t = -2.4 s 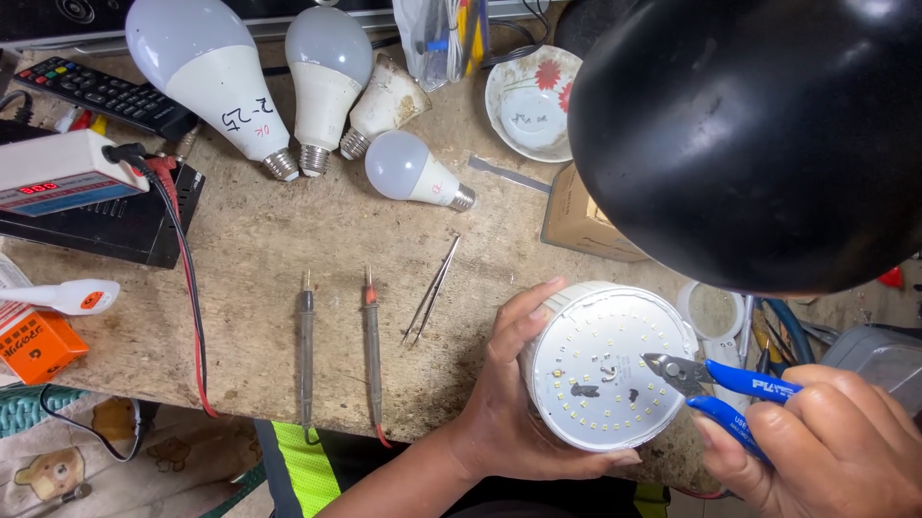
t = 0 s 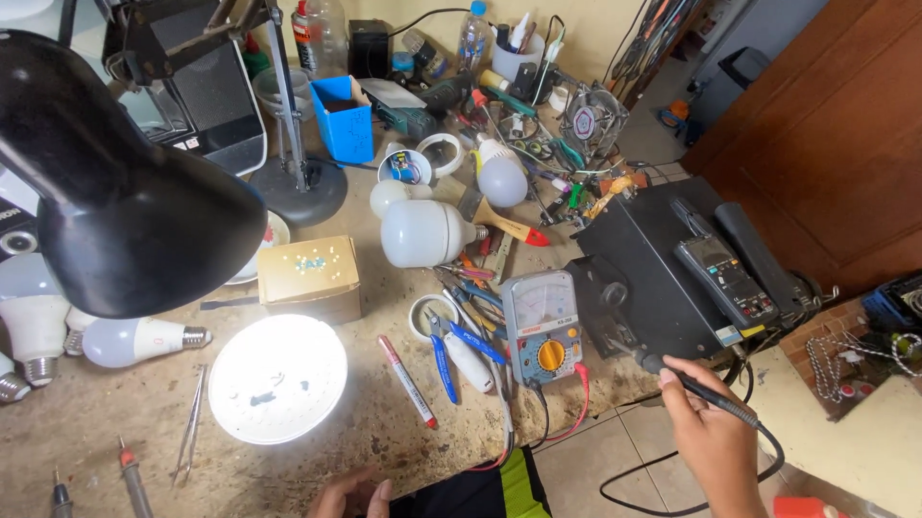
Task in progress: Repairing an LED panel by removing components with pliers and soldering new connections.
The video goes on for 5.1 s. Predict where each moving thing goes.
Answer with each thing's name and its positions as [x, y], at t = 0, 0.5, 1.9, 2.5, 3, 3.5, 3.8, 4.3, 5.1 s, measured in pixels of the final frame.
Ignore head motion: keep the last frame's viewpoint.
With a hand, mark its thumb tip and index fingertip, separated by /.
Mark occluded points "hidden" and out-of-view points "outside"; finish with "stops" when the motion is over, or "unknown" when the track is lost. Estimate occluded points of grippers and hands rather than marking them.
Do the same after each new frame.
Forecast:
soldering iron: [674, 374] [674, 369] [694, 365] [713, 394] [632, 342] [571, 303] [587, 309] [520, 319] [348, 284]
thin solder wire: hidden hidden hidden hidden hidden hidden hidden outside [162, 428]
left hand: [389, 480]/[378, 471] [388, 484]/[374, 468] [395, 482]/[381, 469] [394, 479]/[380, 467] outside outside outside/[391, 509] outside [155, 462]/[136, 437]
right hand: [666, 382]/[660, 365] [670, 375]/[664, 364] [699, 368]/[696, 361] [749, 400]/[729, 388] unknown

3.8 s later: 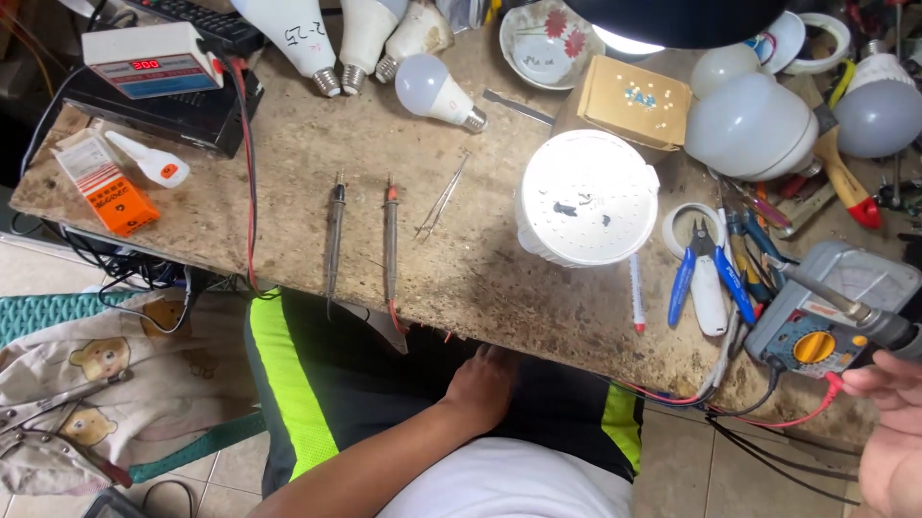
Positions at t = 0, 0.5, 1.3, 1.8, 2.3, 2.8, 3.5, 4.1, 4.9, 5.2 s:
soldering iron: [886, 328] [850, 294] [713, 142] [704, 155] [697, 173] [697, 180] [692, 165] stops
thin solder wire: hidden [429, 374] [502, 186] [525, 170] [532, 162] stops
left hand: [506, 382]/[516, 366] [538, 416]/[541, 414] [484, 213]/[485, 181] [513, 179]/[511, 177] [523, 169]/[517, 173] [522, 167]/[519, 167] [524, 168]/[521, 166] stops
right hand: outside/[884, 353] outside/[872, 286] [745, 123]/[717, 147] [745, 137]/[753, 88] [740, 149]/[760, 86] [745, 144]/[754, 111] [735, 135]/[758, 74] [734, 141]/[760, 88] [732, 142]/[758, 80] [729, 142]/[751, 78]

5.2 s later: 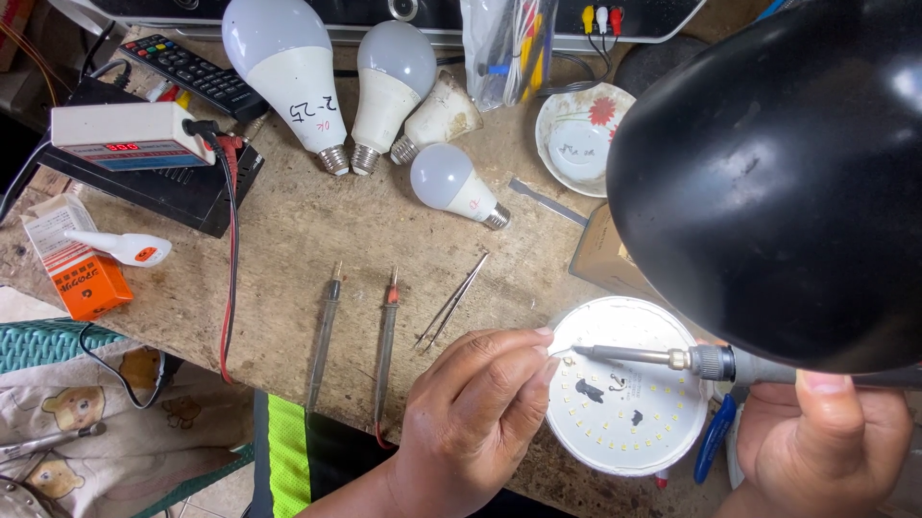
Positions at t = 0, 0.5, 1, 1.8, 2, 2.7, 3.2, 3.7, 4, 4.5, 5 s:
soldering iron: [752, 368] [752, 365] [747, 365] [748, 365] [749, 365] [755, 364] [752, 358] [745, 359] [766, 353] outside outside
thin solder wire: [558, 354] [558, 353] [553, 352] [555, 352] [556, 351] [547, 348] [550, 350] [547, 353] [544, 349] [530, 364] hidden
left hand: [547, 368]/[546, 357] [550, 370]/[550, 352] [542, 364]/[542, 354] [551, 365]/[550, 347] [552, 364]/[549, 348] [531, 360]/[530, 353] [536, 361]/[536, 353] [534, 365]/[532, 354] [530, 363]/[526, 352] [513, 377]/[510, 360] [421, 363]/[427, 410]
right hand: [816, 368]/[852, 275] [823, 364]/[827, 297] [812, 368]/[829, 254] [816, 371]/[836, 249] [817, 372]/[831, 243] [816, 366]/[823, 263] [811, 359]/[808, 283] [802, 355]/[808, 253] [819, 363]/[805, 297] outside outside

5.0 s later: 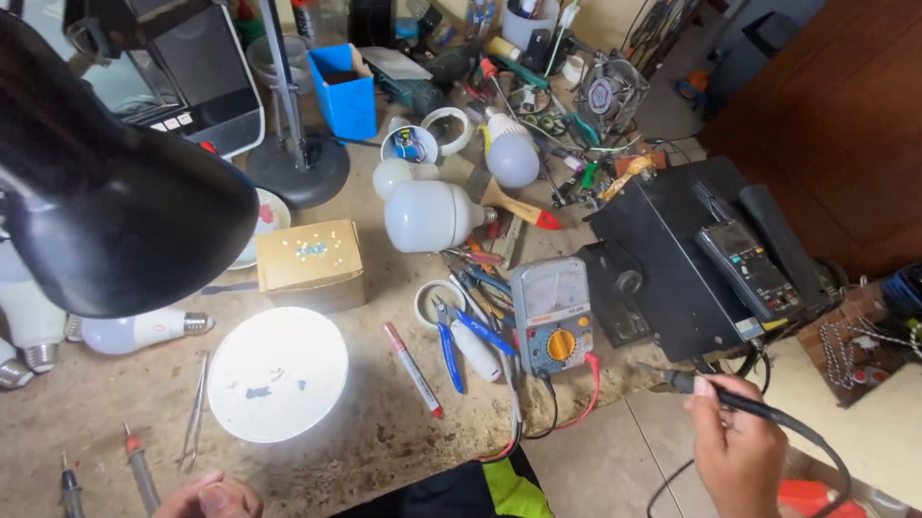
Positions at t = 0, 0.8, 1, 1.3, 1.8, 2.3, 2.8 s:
soldering iron: [709, 388] [681, 365] [710, 362] [709, 339] [703, 334] [746, 377] [610, 314]
left hand: [212, 477]/[244, 510] [211, 488]/[213, 484] [207, 488]/[208, 483] [209, 484]/[212, 480] [215, 484]/[218, 479] [218, 487]/[221, 481] [183, 472]/[182, 463]
right hand: [702, 389]/[703, 380] [667, 371]/[663, 354] [717, 365]/[711, 357] [713, 328]/[691, 354] [702, 325]/[691, 347] [781, 371]/[766, 374] [636, 323]/[616, 297]

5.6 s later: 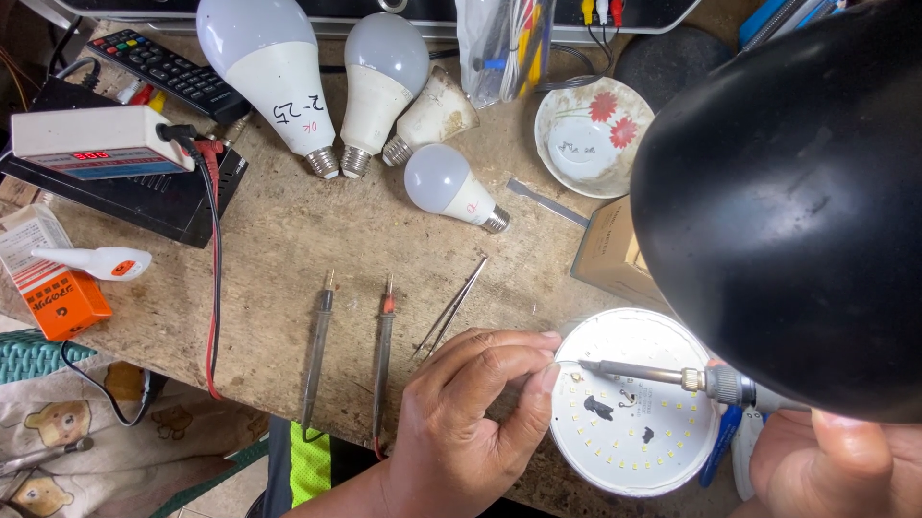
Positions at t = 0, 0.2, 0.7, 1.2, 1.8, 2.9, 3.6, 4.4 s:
large white bulb with exposed round LED panel: [634, 401] [634, 401] [634, 401] [634, 401] [634, 401] [634, 401] [633, 404] [648, 422]
soldering iron: [771, 394] [772, 391] [765, 393] [761, 395] outside outside outside hidden
thin solder wire: [563, 361] [562, 363] [565, 365] [566, 365] [516, 490] outside outside hidden
left hand: [546, 368]/[548, 360] [542, 368]/[545, 362] [547, 373]/[551, 366] [547, 373]/[551, 368] [509, 505]/[512, 502] outside [562, 443]/[506, 314] [527, 473]/[519, 395]
right hand: outside/[886, 445] [855, 399]/[877, 328] [845, 403]/[847, 341] [848, 405]/[856, 339] outside/[915, 431] outside unknown

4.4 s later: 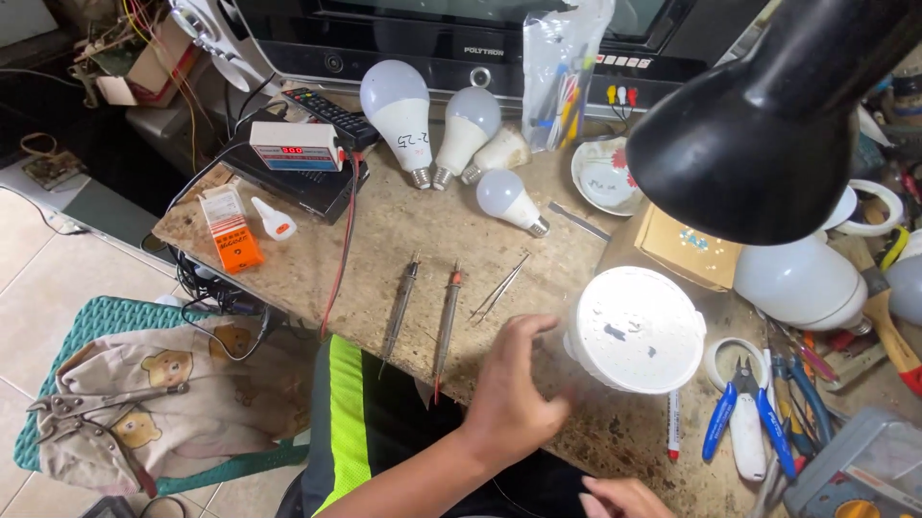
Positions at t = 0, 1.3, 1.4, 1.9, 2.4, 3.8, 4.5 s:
gray test probe with black tip: [401, 307] [480, 353] [482, 343] [476, 303] [540, 318] [554, 320] [557, 319]
gray test probe with red tip: [447, 321] [775, 416] [783, 409] [790, 371] [768, 387] [748, 384] [741, 382]
left hand: [550, 389]/[549, 319] [469, 332]/[490, 346] [473, 326]/[493, 331] [516, 292]/[522, 274] [577, 298]/[574, 302] [592, 296]/[587, 299] [594, 296]/[589, 296]
right hand: [584, 492]/[580, 478] [812, 430]/[746, 406] [770, 405]/[792, 380] [736, 333]/[741, 324] [709, 347]/[698, 336] [702, 339]/[686, 332] [702, 341]/[688, 336]

